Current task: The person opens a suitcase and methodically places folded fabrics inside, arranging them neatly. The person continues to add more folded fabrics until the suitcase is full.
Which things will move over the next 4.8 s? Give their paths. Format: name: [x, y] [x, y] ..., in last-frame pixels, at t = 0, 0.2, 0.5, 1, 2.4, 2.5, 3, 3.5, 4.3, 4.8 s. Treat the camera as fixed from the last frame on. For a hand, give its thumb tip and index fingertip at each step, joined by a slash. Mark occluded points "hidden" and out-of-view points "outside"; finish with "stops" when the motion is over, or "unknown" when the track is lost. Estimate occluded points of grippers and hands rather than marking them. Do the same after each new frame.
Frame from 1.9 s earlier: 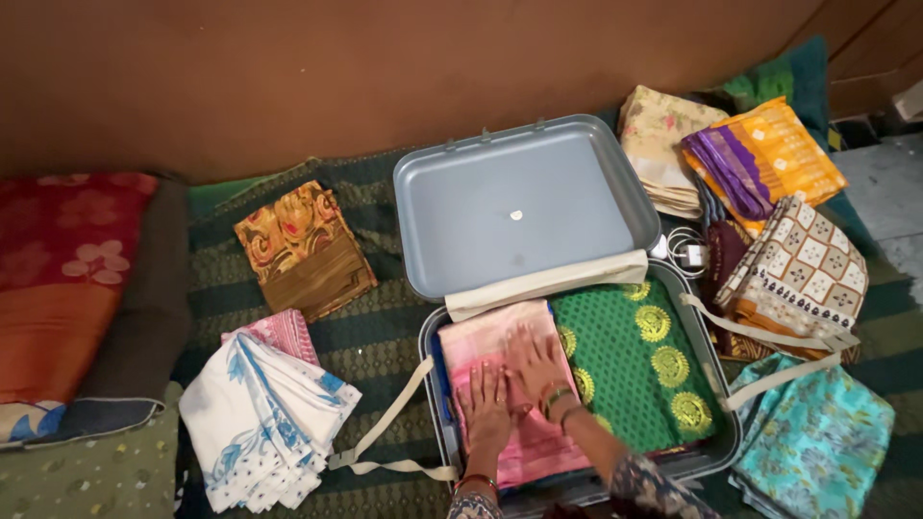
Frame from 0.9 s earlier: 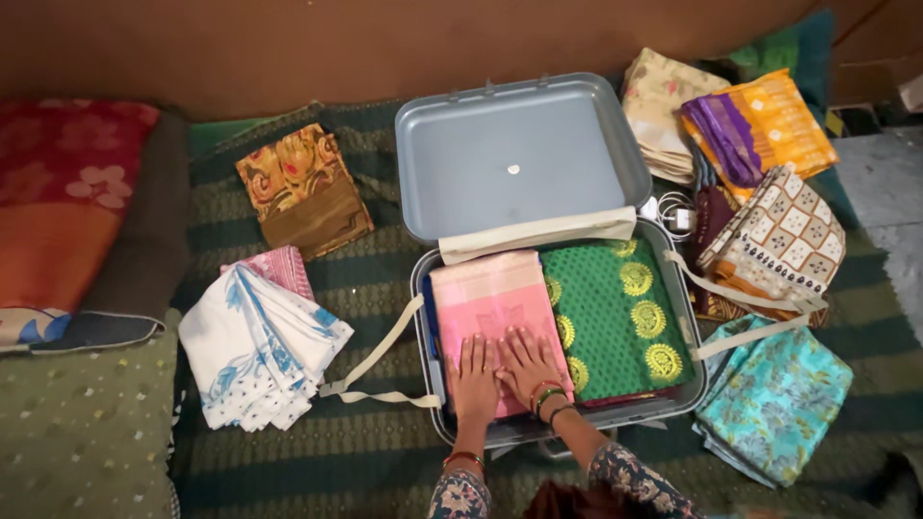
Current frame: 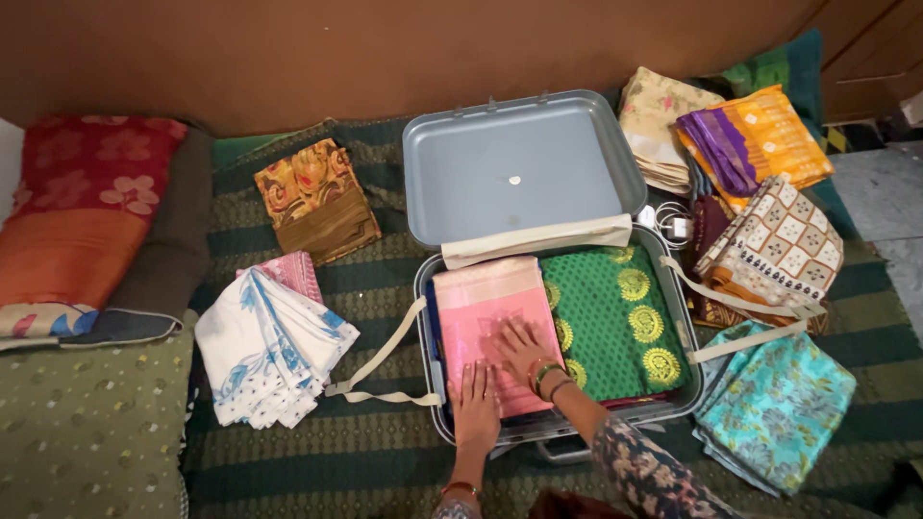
left hand: [494, 402]/[489, 369] [489, 391]/[483, 363] [491, 348]/[475, 317] [496, 363]/[479, 332] [497, 318]/[481, 290] [497, 316]/[483, 287] [495, 300]/[484, 273] [490, 344]/[475, 315] [557, 395]/[557, 395] [631, 359]/[634, 356]
right hand: [503, 367]/[492, 337] [499, 386]/[484, 358] [503, 423]/[490, 405] [512, 336]/[503, 302] [508, 323]/[510, 292] [505, 316]/[505, 284] [499, 301]/[506, 272] [515, 338]/[526, 304] [606, 382]/[597, 374] [685, 380]/[672, 371]

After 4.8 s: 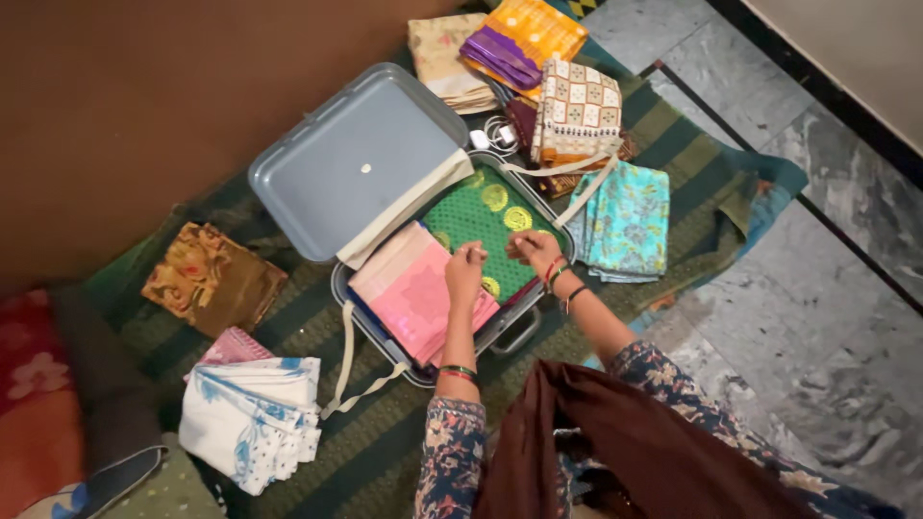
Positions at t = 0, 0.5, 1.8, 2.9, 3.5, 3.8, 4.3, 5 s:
cream and brown checkered folded fabric: [577, 115] [577, 115] [583, 114] [516, 199] [497, 240] [485, 217] [482, 220] [480, 205]
left hand: [475, 247]/[479, 243] [511, 161]/[510, 166] [586, 108]/[571, 110] [489, 190]/[483, 183] [469, 245]/[463, 236] [470, 236]/[457, 233] [486, 270]/[468, 258] [492, 242]/[472, 225]
right hand: [517, 239]/[509, 238] [566, 162]/[558, 164] [580, 116]/[579, 104] [549, 178]/[529, 171] [523, 224]/[507, 210] [519, 210]/[511, 198] [526, 233]/[532, 208] [486, 232]/[479, 206]

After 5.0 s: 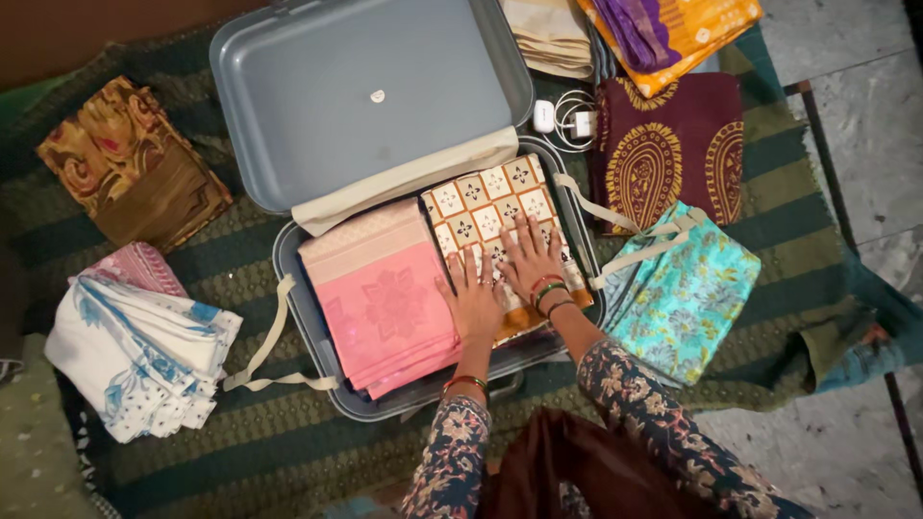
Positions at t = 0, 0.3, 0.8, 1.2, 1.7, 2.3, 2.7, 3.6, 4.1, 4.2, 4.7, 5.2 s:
left hand: [501, 283]/[486, 252] [497, 279]/[484, 250] [480, 210]/[469, 180] [481, 215]/[467, 185] [480, 233]/[468, 202] [449, 292]/[430, 266] [465, 311]/[443, 287] [511, 304]/[506, 266] [505, 332]/[498, 300] [499, 335]/[490, 307] [542, 304]/[537, 302] [696, 191]/[691, 188]
right hand: [500, 264]/[505, 228] [499, 263]/[505, 225] [487, 211]/[493, 175] [490, 214]/[500, 181] [505, 236]/[518, 202] [461, 310]/[457, 275] [478, 341]/[472, 315] [501, 293]/[511, 258] [540, 325]/[544, 290] [536, 332]/[539, 305] [547, 327]/[548, 320] [690, 190]/[681, 187]

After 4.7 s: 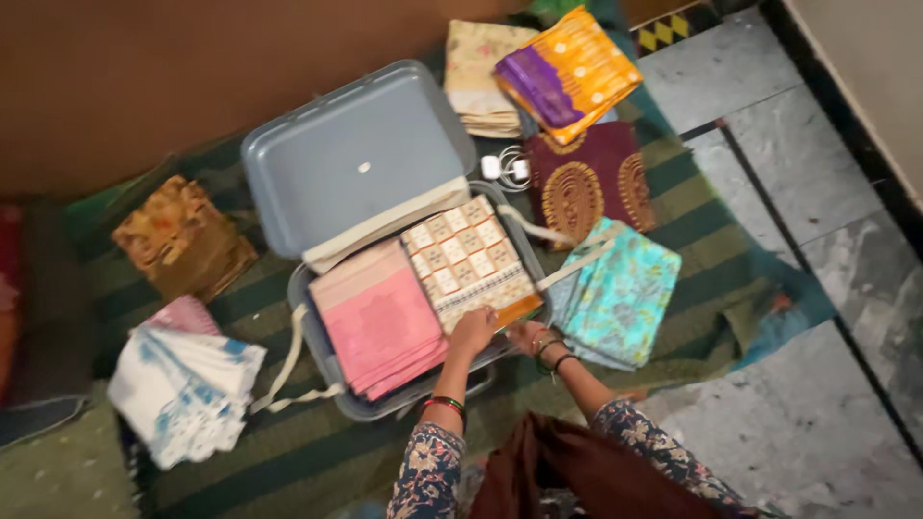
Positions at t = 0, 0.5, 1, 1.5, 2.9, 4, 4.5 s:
orange and purple folded fabric: [568, 75] [568, 75] [568, 75] [575, 95] [533, 196] [411, 334] [381, 306]
left hand: [496, 316]/[495, 317] [603, 211]/[602, 210] [560, 121]/[559, 123] [533, 99]/[509, 68] [486, 256]/[477, 234] [360, 356]/[346, 321] [346, 338]/[324, 324]
right hand: [504, 336]/[507, 332] [604, 212]/[599, 211] [586, 138]/[590, 141] [562, 134]/[588, 153] [587, 228]/[583, 184] [442, 334]/[438, 314] [405, 312]/[410, 281]

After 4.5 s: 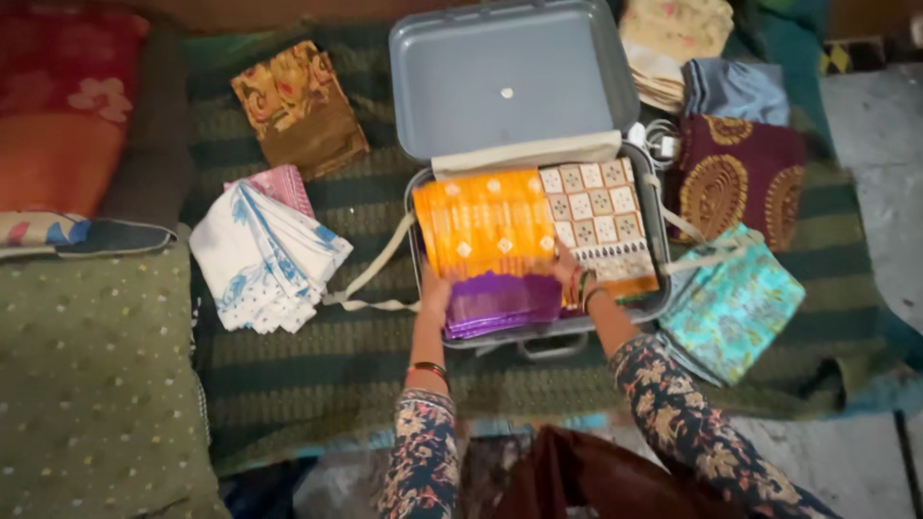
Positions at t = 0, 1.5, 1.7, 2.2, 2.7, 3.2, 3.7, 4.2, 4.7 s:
left hand: [459, 268]/[435, 249] [459, 208]/[448, 182] [456, 208]/[444, 180] [481, 279]/[461, 250] [489, 331]/[481, 301] [488, 352]/[479, 329] [592, 299]/[585, 297] [709, 247]/[704, 243] [717, 206]/[680, 184]
right hand: [527, 259]/[536, 231] [491, 206]/[500, 177] [490, 203]/[500, 174] [511, 282]/[515, 250] [545, 355]/[533, 319] [556, 352]/[552, 323] [643, 294]/[640, 286] [756, 260]/[750, 253] [775, 222]/[830, 201]

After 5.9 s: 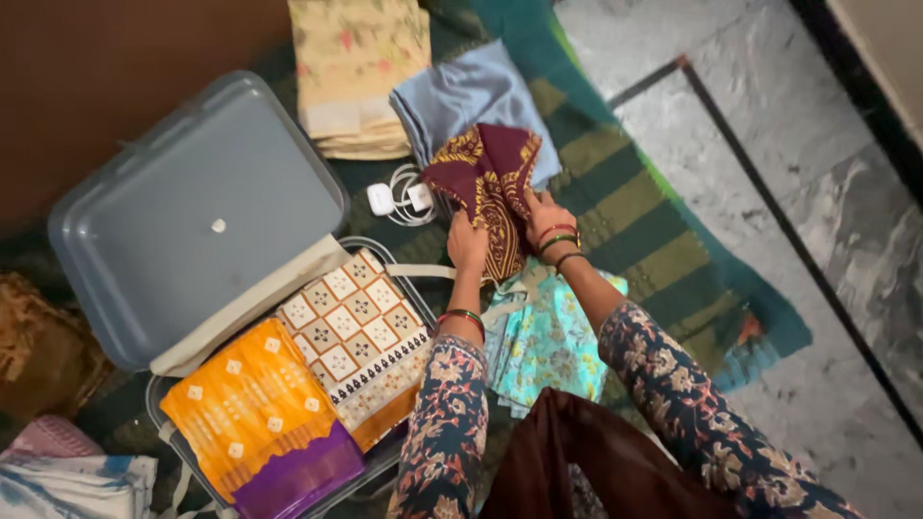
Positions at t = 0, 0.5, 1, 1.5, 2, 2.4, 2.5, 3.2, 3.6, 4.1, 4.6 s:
maroon folded fabric with gold paisley: [487, 195] [426, 275] [348, 361] stops
beige suitcase strap: [513, 293] hidden hidden hidden hidden hidden hidden hidden hidden [473, 313] [436, 321]
left hand: [480, 216]/[468, 212] [403, 296]/[393, 278] [332, 357]/[321, 338] [353, 378]/[306, 368] [308, 371]/[271, 367] [328, 342]/[295, 323] [328, 343]/[294, 325] [336, 363]/[304, 344] [350, 366]/[319, 345] [385, 384]/[359, 358] [340, 386]/[317, 363]
right hand: [534, 219]/[525, 192] [471, 276]/[462, 237] [387, 343]/[364, 305] [400, 332]/[412, 310] [392, 309]/[394, 269] [353, 311]/[356, 270] [353, 312]/[355, 271] [388, 339]/[389, 302] [410, 339]/[406, 308] [486, 304]/[482, 297] [388, 357]/[389, 332]

